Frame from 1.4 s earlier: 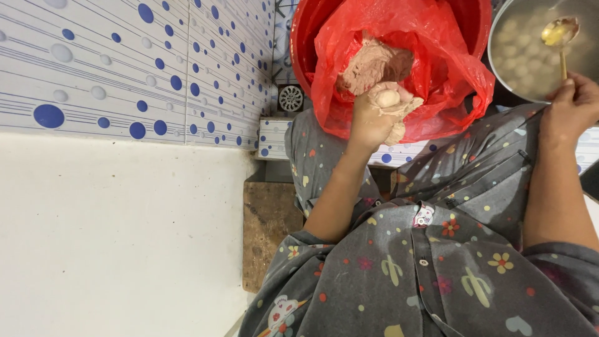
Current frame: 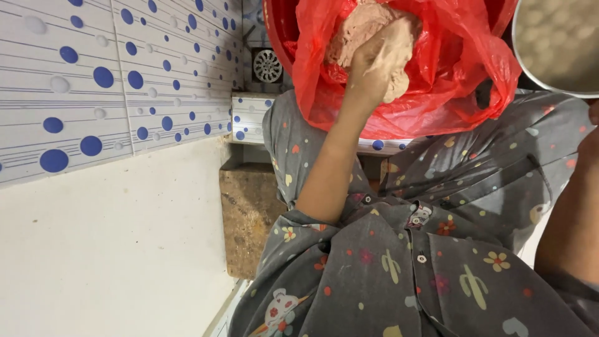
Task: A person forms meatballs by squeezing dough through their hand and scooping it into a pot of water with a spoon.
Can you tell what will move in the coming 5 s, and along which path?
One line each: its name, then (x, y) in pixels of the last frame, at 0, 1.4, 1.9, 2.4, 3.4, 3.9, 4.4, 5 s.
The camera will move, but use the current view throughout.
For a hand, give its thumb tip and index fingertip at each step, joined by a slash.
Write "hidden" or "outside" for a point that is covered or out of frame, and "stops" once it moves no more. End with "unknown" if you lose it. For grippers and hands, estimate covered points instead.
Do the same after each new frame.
gold metal spoon: hidden (490, 33) hidden hidden (497, 37) outside stops
handful of meatball dough: (397, 54) (388, 46) (382, 47) (393, 45) (353, 41) (371, 26) (373, 40) (380, 37)
left hand: (408, 39)/(416, 33) (400, 47)/(388, 57) (402, 45)/(383, 52) (408, 40)/(397, 29) (376, 32)/(356, 35) (378, 5)/(372, 5) (396, 38)/(387, 29) (398, 42)/(390, 21)
right hand: (590, 76)/(582, 74) (537, 91)/(539, 100) unknown

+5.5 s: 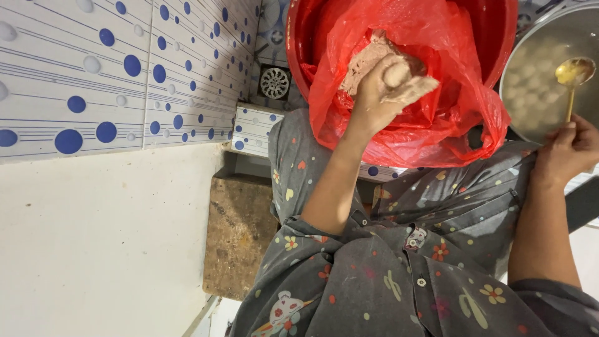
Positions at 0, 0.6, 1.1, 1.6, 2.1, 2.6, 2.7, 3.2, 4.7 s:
gold metal spoon: (573, 84) (571, 84) (572, 85) (573, 84) (572, 84) (572, 84) (572, 85) (578, 84) (422, 98)
handful of meatball dough: (401, 79) (395, 87) (406, 88) (399, 89) (407, 90) (407, 86) (410, 89) (401, 94) (392, 95)
left hand: (411, 77)/(406, 68) (414, 96)/(408, 80) (411, 89)/(417, 71) (419, 97)/(413, 86) (430, 102)/(427, 78) (413, 88)/(421, 82) (425, 87)/(421, 88) (419, 102)/(414, 89) (403, 99)/(402, 94)
right hand: (573, 124)/(564, 114) (572, 125)/(567, 114) (572, 125)/(565, 114) (573, 125)/(568, 115) (572, 124)/(567, 116) (573, 125)/(567, 115) (573, 125)/(568, 115) (573, 129)/(568, 120) (463, 130)/(452, 122)

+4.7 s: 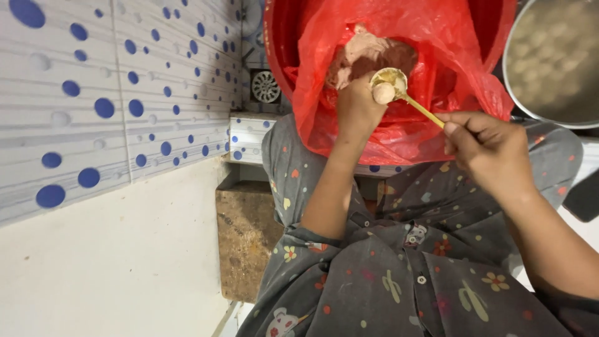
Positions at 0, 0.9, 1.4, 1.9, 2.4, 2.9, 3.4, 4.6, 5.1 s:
gold metal spoon: (402, 95) (569, 36) (408, 130) (408, 106) (568, 55) (572, 52) (571, 53) (574, 45) (572, 40)
handful of meatball dough: (376, 90) (363, 84) (371, 91) (371, 75) (367, 83) (377, 81) stops
left hand: (388, 93)/(387, 87) (382, 80)/(362, 95) (389, 93)/(374, 67) (384, 67)/(381, 63) (384, 90)/(376, 69) (397, 87)/(390, 72) (392, 97)/(385, 69) (405, 97)/(396, 72) (379, 97)/(378, 65)
right hand: (449, 126)/(437, 117) (584, 71)/(577, 60) (441, 145)/(431, 139) (464, 133)/(449, 122) (561, 122)/(564, 106) (576, 102)/(568, 89) (574, 102)/(568, 88) (579, 99)/(573, 85) (577, 98)/(561, 113)

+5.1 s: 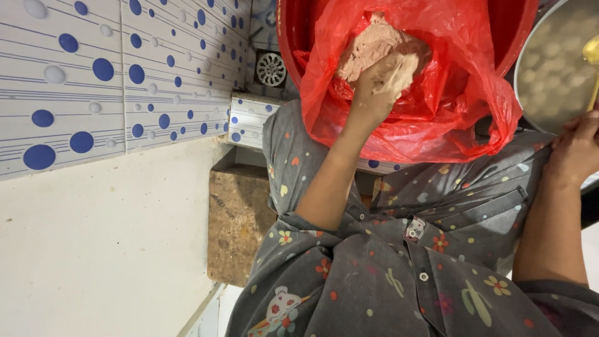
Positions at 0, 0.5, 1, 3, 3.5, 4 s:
gold metal spoon: (594, 54) (590, 52) (561, 30) hidden hidden (531, 47)
handful of meatball dough: (398, 75) (398, 80) (400, 76) (389, 80) (387, 79) (378, 79)
left hand: (398, 90)/(402, 57) (420, 90)/(411, 80) (424, 96)/(416, 64) (384, 90)/(380, 93) (385, 90)/(388, 89) (394, 82)/(388, 55)
right hand: (590, 114)/(572, 127) (591, 111)/(571, 128) (567, 122)/(558, 124) unknown

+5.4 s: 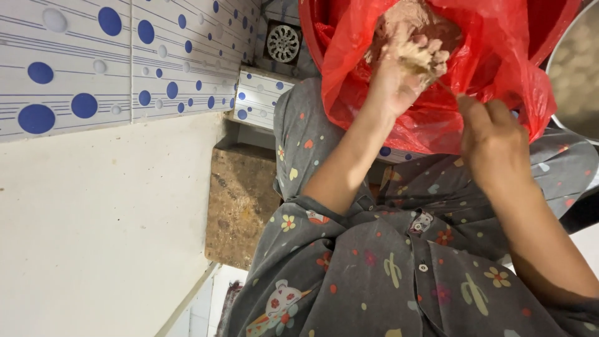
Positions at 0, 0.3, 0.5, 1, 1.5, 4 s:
gold metal spoon: (436, 80) (448, 61) hidden hidden hidden (530, 18)
left hand: (402, 35)/(424, 40) (398, 31)/(420, 32) (417, 35)/(420, 35) (434, 60)/(432, 41) (411, 38)/(423, 52) (448, 46)/(441, 58)
right hand: (476, 124)/(464, 96) (502, 117)/(488, 101) unknown

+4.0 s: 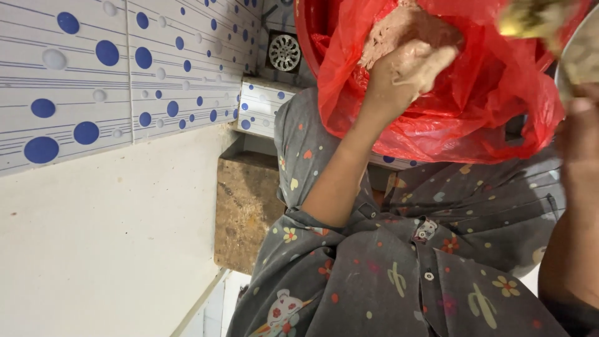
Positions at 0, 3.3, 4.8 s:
gold metal spoon: (538, 24) hidden outside
handful of meatball dough: (419, 66) (403, 67) (405, 57)
left hand: (446, 59)/(440, 70) (415, 71)/(413, 74) (408, 64)/(409, 50)
right hand: (579, 102)/(573, 90) (595, 128)/(590, 128) outside

